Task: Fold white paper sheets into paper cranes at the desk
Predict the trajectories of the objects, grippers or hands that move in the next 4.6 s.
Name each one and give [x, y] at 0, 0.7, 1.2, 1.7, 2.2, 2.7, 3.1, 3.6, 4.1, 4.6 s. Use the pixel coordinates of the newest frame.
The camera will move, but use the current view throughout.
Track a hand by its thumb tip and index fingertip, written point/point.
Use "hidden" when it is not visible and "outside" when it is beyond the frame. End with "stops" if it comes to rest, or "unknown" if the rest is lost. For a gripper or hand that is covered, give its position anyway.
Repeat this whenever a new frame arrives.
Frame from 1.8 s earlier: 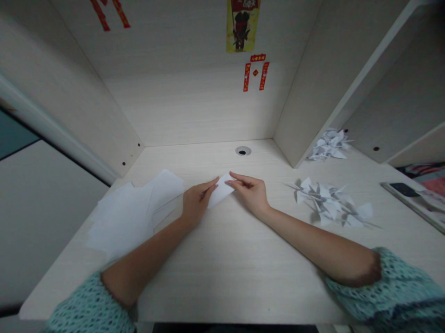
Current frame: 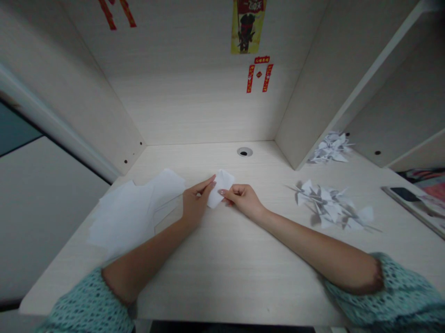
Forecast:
left hand: [215, 184]/[214, 177] [220, 186]/[219, 189] [220, 187]/[219, 190] [218, 186]/[218, 188] [219, 186]/[218, 188] [220, 187]/[217, 190] [219, 186]/[217, 189] [224, 191]/[225, 190] [220, 186]/[219, 195] [215, 182]/[212, 195]
right hand: [219, 191]/[226, 201] [223, 188]/[228, 198] [225, 187]/[233, 194] [229, 183]/[232, 188] [234, 176]/[235, 184] [234, 177]/[236, 178] [235, 175]/[234, 181] [227, 185]/[227, 192] [224, 189]/[236, 201] [222, 190]/[229, 198]

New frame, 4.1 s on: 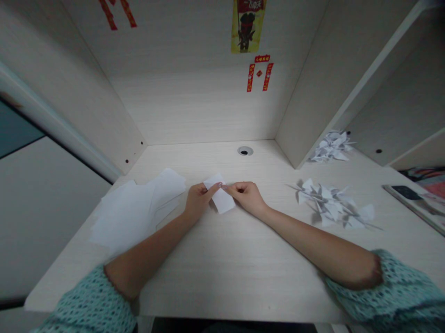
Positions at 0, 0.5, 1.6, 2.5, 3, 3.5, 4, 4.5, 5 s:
small creased white paper square: [219, 193] [215, 190] [212, 187] [213, 186] [222, 184] [225, 186] [224, 184] [226, 179] [226, 179]
left hand: [221, 185]/[220, 194] [216, 181]/[213, 194] [211, 177]/[210, 189] [210, 177]/[209, 188] [215, 180]/[215, 191] [217, 181]/[216, 191] [216, 180]/[218, 189] [222, 187]/[224, 193] [213, 182]/[216, 186]
right hand: [225, 187]/[237, 200] [223, 189]/[230, 197] [224, 189]/[232, 199] [230, 183]/[235, 193] [240, 174]/[243, 187] [248, 173]/[240, 172] [223, 194]/[224, 178] [236, 177]/[236, 180] [242, 173]/[241, 177]

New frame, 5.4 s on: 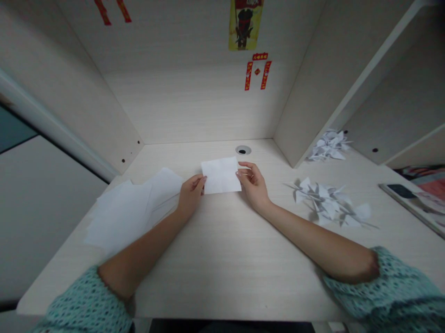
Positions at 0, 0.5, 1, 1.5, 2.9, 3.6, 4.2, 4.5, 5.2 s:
small creased white paper square: [221, 176] [219, 174] [226, 176] [221, 183] [221, 186] [222, 181] [222, 181] [225, 177] [224, 177]
left hand: [208, 179]/[209, 184] [204, 177]/[207, 179] [204, 177]/[213, 180] [216, 184]/[213, 180] [216, 184]/[215, 180] [213, 181]/[211, 177] [213, 181]/[210, 176] [222, 188]/[219, 178] [221, 187]/[218, 192]
right hand: [238, 174]/[239, 166] [231, 184]/[228, 174] [233, 177]/[236, 178] [228, 184]/[230, 174] [227, 184]/[228, 172] [221, 189]/[222, 189] [221, 190]/[222, 191] [223, 186]/[226, 189] [223, 186]/[226, 191]

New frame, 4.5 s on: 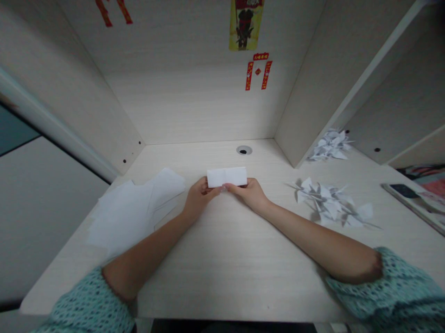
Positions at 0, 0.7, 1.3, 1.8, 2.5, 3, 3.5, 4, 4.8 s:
left hand: [223, 189]/[220, 178] [222, 187]/[220, 192] [218, 183]/[218, 185] [216, 180]/[216, 183] [222, 187]/[221, 188] [224, 189]/[223, 193] [214, 180]/[223, 189] [215, 181]/[222, 188] [212, 179]/[218, 184]
right hand: [225, 186]/[227, 189] [225, 186]/[227, 191] [227, 181]/[232, 189] [231, 177]/[228, 187] [226, 184]/[227, 188] [225, 186]/[227, 190] [226, 183]/[232, 190] stops

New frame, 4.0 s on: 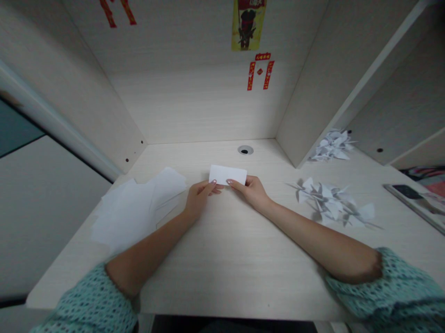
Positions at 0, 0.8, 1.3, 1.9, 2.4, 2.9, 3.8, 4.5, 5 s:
small creased white paper square: [228, 176] [229, 175] [228, 174] [228, 175] [226, 178] [230, 188] [224, 179] [219, 177] [216, 172]
left hand: [216, 181]/[223, 187] [213, 178]/[219, 183] [205, 174]/[211, 183] [211, 177]/[218, 183] [199, 170]/[213, 175] [230, 195]/[230, 182] [209, 179]/[208, 191] [205, 176]/[209, 174] [205, 176]/[204, 171]
right hand: [228, 182]/[232, 187] [229, 181]/[233, 187] [232, 179]/[236, 188] [236, 173]/[234, 180] [234, 179]/[232, 179] [237, 184]/[235, 181] [235, 176]/[237, 186] [235, 179]/[228, 174] [228, 186]/[227, 173]

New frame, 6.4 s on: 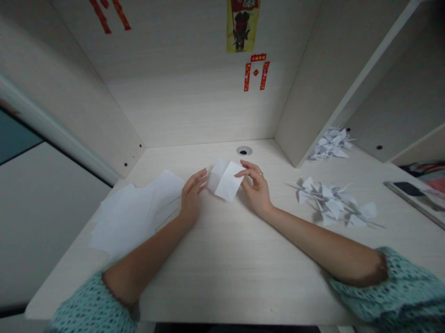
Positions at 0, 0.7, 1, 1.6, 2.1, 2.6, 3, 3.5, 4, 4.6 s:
small creased white paper square: [225, 179] [221, 181] [220, 181] [222, 185] [221, 184] [221, 188] [222, 188] [223, 189] [223, 188] [219, 184]
left hand: [203, 179]/[206, 171] [215, 184]/[210, 171] [216, 183]/[209, 170] [215, 184]/[213, 176] [216, 185]/[216, 176] [215, 185]/[216, 179] [215, 186]/[218, 179] [216, 187]/[219, 181] [222, 191]/[222, 181] [213, 183]/[215, 177]
right hand: [239, 177]/[237, 178] [240, 177]/[232, 171] [230, 184]/[227, 174] [224, 194]/[224, 179] [225, 192]/[224, 184] [224, 192]/[223, 184] [225, 191]/[224, 183] stops

